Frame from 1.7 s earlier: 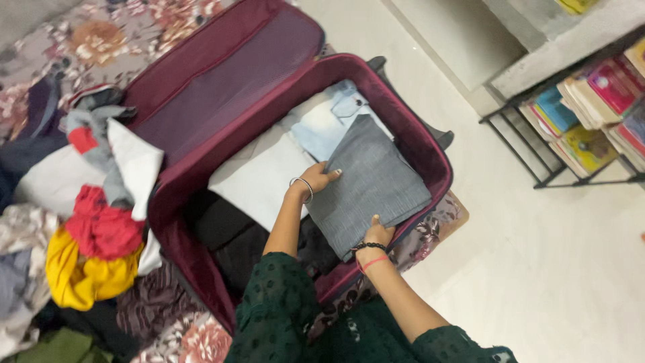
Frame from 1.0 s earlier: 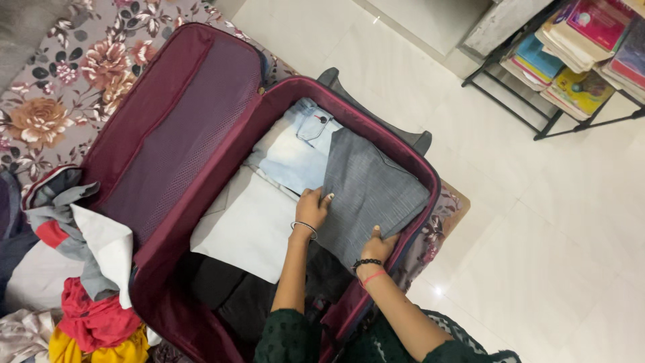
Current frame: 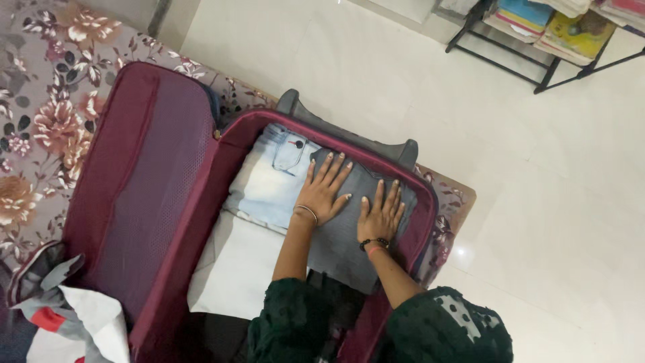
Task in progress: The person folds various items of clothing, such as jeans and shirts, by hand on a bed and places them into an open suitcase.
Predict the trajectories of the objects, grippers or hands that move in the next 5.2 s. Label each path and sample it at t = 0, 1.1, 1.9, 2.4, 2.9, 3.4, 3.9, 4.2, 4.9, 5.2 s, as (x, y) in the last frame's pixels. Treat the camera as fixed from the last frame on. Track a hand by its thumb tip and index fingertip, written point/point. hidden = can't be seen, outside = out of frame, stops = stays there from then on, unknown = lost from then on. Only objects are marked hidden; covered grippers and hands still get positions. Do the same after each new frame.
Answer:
folded grey jeans: (353, 217) (346, 200) (352, 173) stops
yellow garment: outside outside outside outside outside outside outside outside outside (202, 352)
left hand: (349, 197)/(348, 163) (310, 265)/(298, 240) outside/(306, 361) outside outside outside outside outside outside outside/(109, 356)
right hand: (364, 197)/(382, 179) (359, 265)/(358, 250) outside/(311, 359) outside outside outside outside outside outside (116, 340)/(109, 328)

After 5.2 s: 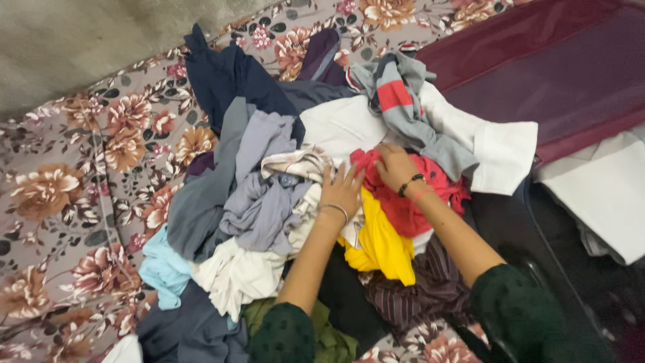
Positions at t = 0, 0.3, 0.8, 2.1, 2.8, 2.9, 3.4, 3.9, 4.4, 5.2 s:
white jeans: (341, 125) (341, 125) (337, 124) outside outside outside outside outside outside outside
red dotted garment: (413, 194) (383, 187) (386, 184) (443, 237) (384, 279) stops
left hand: (358, 194)/(355, 171) (359, 209)/(346, 206) (356, 216)/(345, 212) outside outside outside outside outside outside outside
right hand: (376, 162)/(377, 148) (373, 147)/(377, 148) (350, 134)/(359, 146) (386, 274)/(392, 245) outside/(388, 344) outside outside outside outside outside

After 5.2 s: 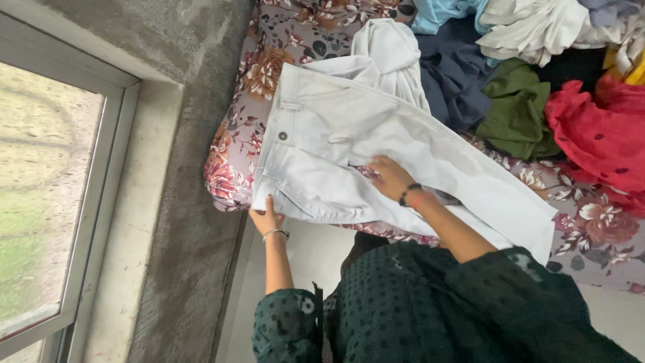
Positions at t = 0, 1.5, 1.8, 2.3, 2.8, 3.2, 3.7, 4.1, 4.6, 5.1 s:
white jeans: (388, 156) (395, 148) (403, 139) (387, 157) (398, 157) (390, 157) (390, 165) (390, 154) (385, 157) (385, 157)
left hand: (268, 195)/(261, 200) (380, 90)/(380, 88) (400, 145)/(407, 134) (385, 212)/(395, 201) (410, 193)/(413, 176) (407, 229)/(410, 223) (391, 239)/(391, 227) (388, 258)/(394, 229) (411, 261)/(412, 236) (412, 273)/(413, 250)
right hand: (373, 180)/(367, 168) (580, 177)/(582, 177) (556, 190)/(565, 170) (564, 261)/(568, 252) (583, 251)/(584, 245) (551, 252)/(571, 250) (547, 283)/(572, 281) (475, 270)/(473, 250) (493, 279)/(480, 259) (469, 268)/(465, 244)

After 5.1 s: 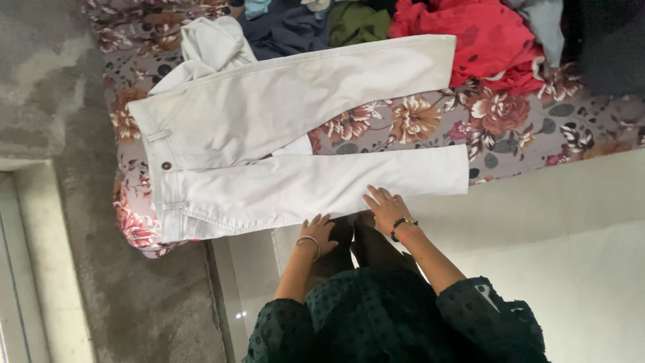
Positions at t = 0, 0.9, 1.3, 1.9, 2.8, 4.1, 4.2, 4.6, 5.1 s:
white jeans: (277, 149) (297, 149) (288, 149) (289, 148) (302, 175) (310, 186) (311, 188) (293, 182) (282, 177)
left hand: (335, 244)/(332, 223) (182, 203)/(171, 194) (180, 210)/(174, 214) (179, 178)/(171, 177) (162, 182)/(193, 181) (186, 205)/(181, 201) (184, 209)/(171, 200) (159, 210)/(146, 206) (151, 187)/(136, 185)
right hand: (378, 219)/(368, 197) (245, 250)/(227, 226) (236, 250)/(227, 220) (203, 139)/(188, 117) (222, 193)/(215, 186) (243, 168)/(240, 153) (240, 151)/(242, 134) (236, 156)/(250, 155) (222, 153)/(213, 131)

